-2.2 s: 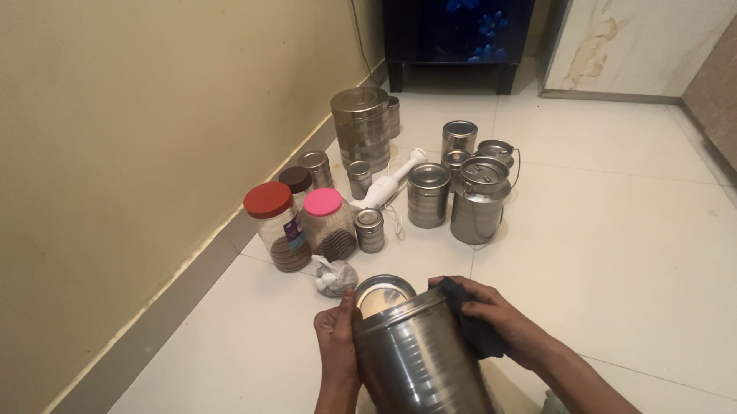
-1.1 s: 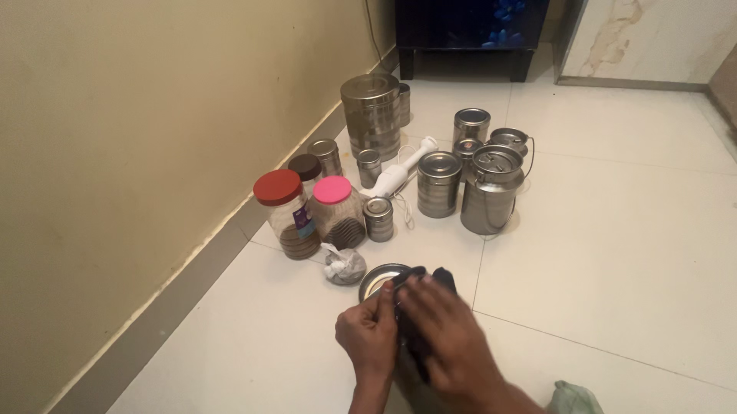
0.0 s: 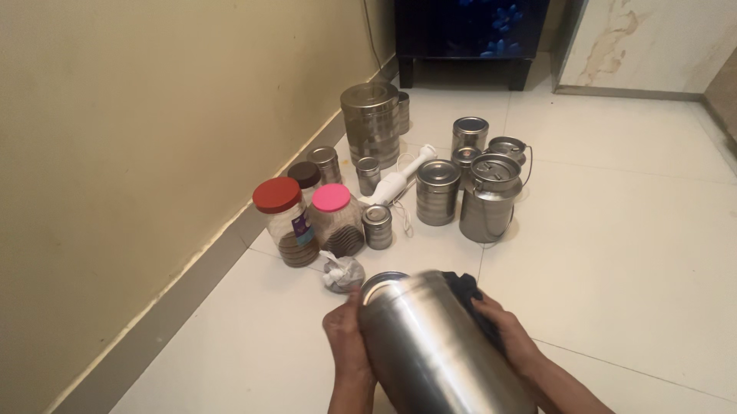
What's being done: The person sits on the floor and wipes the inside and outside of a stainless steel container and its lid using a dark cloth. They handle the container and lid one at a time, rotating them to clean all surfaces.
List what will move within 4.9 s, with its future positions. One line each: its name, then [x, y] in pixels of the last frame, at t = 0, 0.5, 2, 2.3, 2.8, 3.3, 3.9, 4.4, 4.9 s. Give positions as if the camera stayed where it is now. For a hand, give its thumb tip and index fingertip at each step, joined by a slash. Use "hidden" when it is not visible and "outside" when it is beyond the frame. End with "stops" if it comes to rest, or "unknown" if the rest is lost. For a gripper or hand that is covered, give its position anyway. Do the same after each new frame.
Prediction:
large open steel container: [438, 347] [490, 285] [445, 322] [442, 313] [430, 314] [458, 335] [486, 342] [501, 354] [540, 367]
dark cloth: [472, 302] [482, 352] [491, 296] [513, 302] [499, 312] [504, 315] [523, 308] [542, 306] hidden
left hand: [353, 287]/[364, 310] [399, 297]/[429, 288] [412, 299]/[410, 300] [399, 301]/[400, 296] [407, 296]/[402, 295] [496, 384]/[485, 371] [484, 330]/[468, 284] [444, 310]/[451, 284] [493, 322]/[516, 297]
right hand: [475, 300]/[458, 290] [527, 296]/[509, 289] [495, 300]/[493, 257] [509, 287]/[492, 282] [492, 305]/[490, 275] [500, 293]/[481, 293] [522, 309]/[516, 287] [532, 299]/[538, 276] [491, 390]/[476, 382]

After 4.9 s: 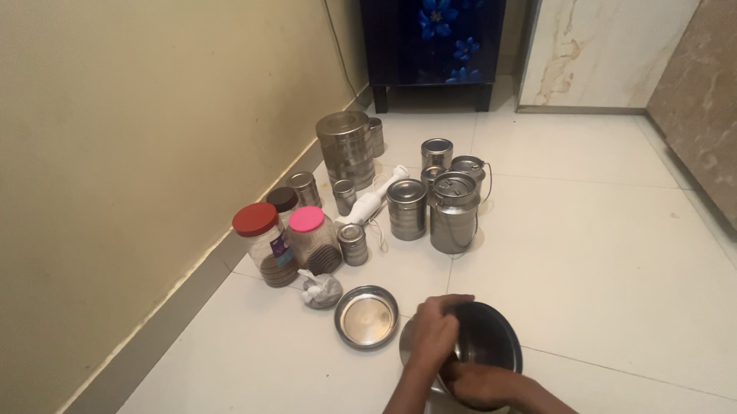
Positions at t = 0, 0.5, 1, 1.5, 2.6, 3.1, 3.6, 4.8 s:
large open steel container: [470, 351] [480, 340] [481, 334] [487, 331] [536, 317] [545, 319] [520, 318] [520, 318]
round steel lid: [367, 317] [367, 317] [367, 317] [367, 317] [367, 317] [367, 317] [368, 312] [398, 316]
dark cloth: hidden hidden hidden hidden [565, 280] [562, 276] [504, 290] [410, 302]
left hand: [445, 320]/[467, 297] [471, 315]/[490, 296] [458, 314]/[479, 291] [473, 314]/[496, 295] [481, 304]/[480, 276] [502, 299]/[494, 274] [383, 321]/[381, 313] [364, 296]/[368, 281]
right hand: [453, 386]/[442, 381] [452, 362]/[449, 348] [448, 369]/[442, 355] [450, 370]/[446, 357] [580, 264]/[565, 270] [575, 261]/[560, 266] [517, 277]/[493, 275] [424, 321]/[417, 292]

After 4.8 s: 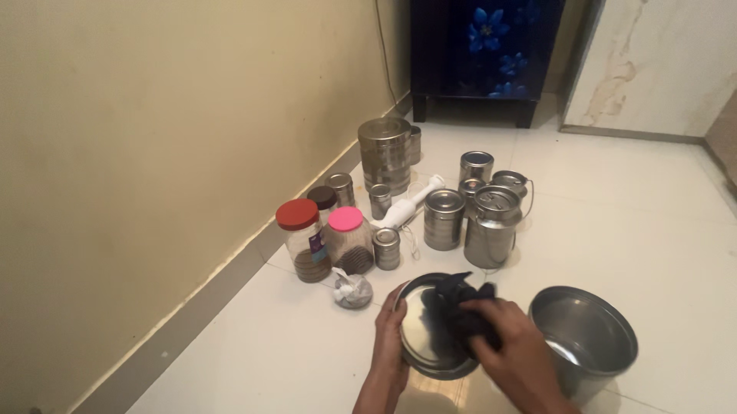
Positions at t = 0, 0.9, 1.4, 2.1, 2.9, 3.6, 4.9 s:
round steel lid: [438, 327] [446, 350] [440, 337] [437, 333] [455, 340] [450, 330] [455, 353]
dark cloth: [461, 316] [456, 326] [451, 338] [464, 335] [419, 344] [428, 352] [496, 349]
left hand: [405, 301]/[408, 284] [419, 308]/[427, 293] [417, 307]/[415, 283] [399, 307]/[402, 288] [417, 306]/[424, 296] [413, 301]/[415, 284] [423, 299]/[432, 322]
right hand: [476, 339]/[469, 305] [473, 354]/[461, 328] [474, 362]/[460, 333] [496, 352]/[466, 335] [430, 389]/[424, 366] [424, 385]/[428, 373] [474, 314]/[468, 322]

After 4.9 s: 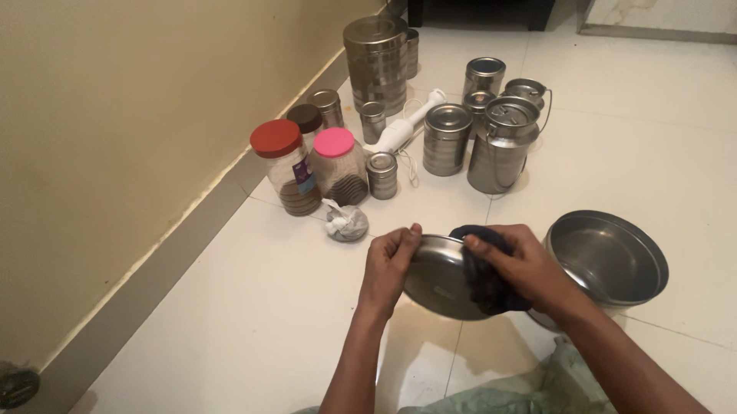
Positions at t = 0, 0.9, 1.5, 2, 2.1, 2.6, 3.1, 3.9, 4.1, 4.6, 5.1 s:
round steel lid: [449, 277] [436, 273] [435, 295] [429, 253] [423, 251] [452, 267] [414, 233] [444, 260] [436, 277] [447, 275] [433, 282]
dark cloth: [492, 273] [443, 246] [426, 249] [460, 241] [451, 232] [470, 245] [393, 246] [407, 264] [439, 251] [488, 254] [417, 261]
left hand: [415, 227]/[425, 251] [407, 238]/[429, 262] [418, 244]/[433, 272] [377, 248]/[404, 239] [377, 248]/[404, 239] [417, 247]/[435, 246] [364, 251]/[382, 237] [360, 251]/[412, 253] [370, 253]/[427, 265] [392, 241]/[443, 266] [386, 246]/[433, 265]
right hand: [470, 238]/[463, 249] [454, 259]/[442, 228] [446, 279]/[425, 238] [467, 249]/[465, 218] [439, 281]/[435, 242] [473, 249]/[470, 212] [437, 293]/[424, 248] [432, 305]/[403, 270] [468, 260]/[451, 233] [492, 240]/[488, 216] [430, 284]/[426, 266]

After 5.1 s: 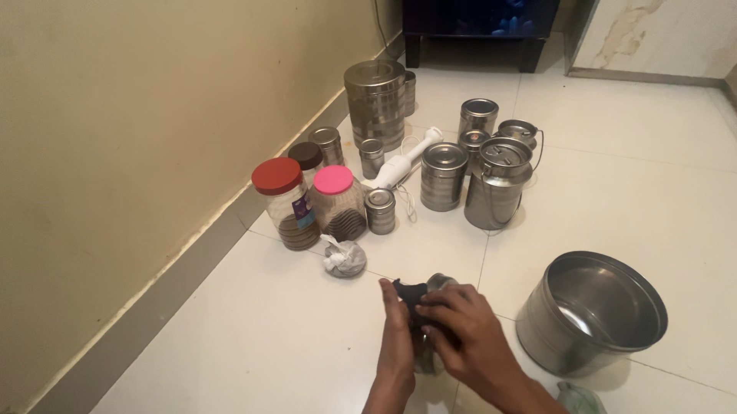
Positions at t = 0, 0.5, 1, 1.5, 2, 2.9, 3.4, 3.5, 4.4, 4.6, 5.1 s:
round steel lid: [431, 324] [427, 334] [437, 305] [444, 322] [458, 329] [406, 291] [434, 316] [435, 318] [435, 316] [436, 319] [440, 321]
dark cloth: [415, 304] [435, 311] [491, 334] [505, 307] [500, 292] [425, 358] [484, 284] [457, 292] [485, 282] [519, 271] [482, 295]
left hand: [383, 286]/[430, 306] [395, 290]/[421, 330] [384, 284]/[403, 305] [410, 282]/[422, 308] [409, 290]/[436, 302] [348, 293]/[378, 280] [378, 290]/[405, 290] [381, 288]/[407, 290] [380, 285]/[402, 298] [388, 286]/[402, 320] [397, 293]/[406, 335]
right hand: [427, 328]/[423, 309] [437, 317]/[436, 303] [492, 277]/[476, 275] [504, 258]/[493, 259] [476, 279]/[486, 268] [426, 352]/[404, 329] [500, 257]/[503, 223] [453, 297]/[461, 248] [479, 279]/[477, 251] [533, 252]/[515, 233] [477, 281]/[472, 266]

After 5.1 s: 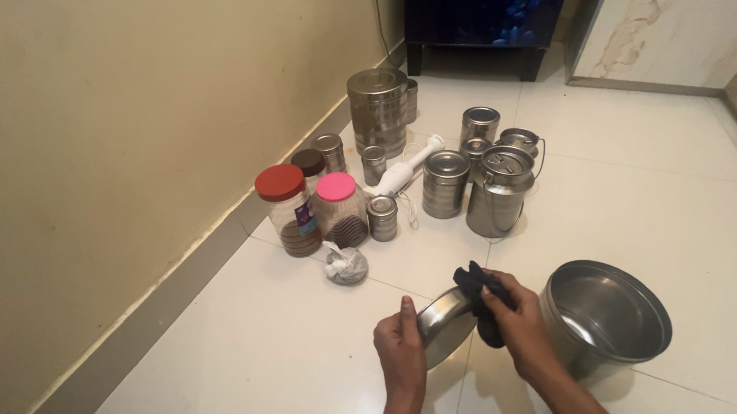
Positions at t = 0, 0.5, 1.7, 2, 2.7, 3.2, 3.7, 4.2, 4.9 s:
round steel lid: [444, 327] [432, 332] [431, 299] [439, 327] [431, 309] [433, 318] [442, 315] [453, 328] [445, 327]
dark cloth: [486, 301] [459, 314] [496, 323] [502, 311] [482, 308] [447, 297] [424, 319] [492, 296] [471, 308]
left hand: [402, 299]/[411, 340] [392, 315]/[428, 319] [371, 289]/[391, 289] [428, 319]/[424, 315] [374, 297]/[402, 290] [389, 300]/[416, 295] [387, 298]/[412, 296] [414, 299]/[429, 320] [413, 302]/[429, 323]
right hand: [481, 287]/[476, 272] [444, 309]/[447, 292] [488, 281]/[477, 282] [476, 293]/[476, 296] [471, 301]/[476, 279] [458, 317]/[444, 274] [437, 340]/[415, 296] [492, 275]/[489, 263] [467, 299]/[460, 277]

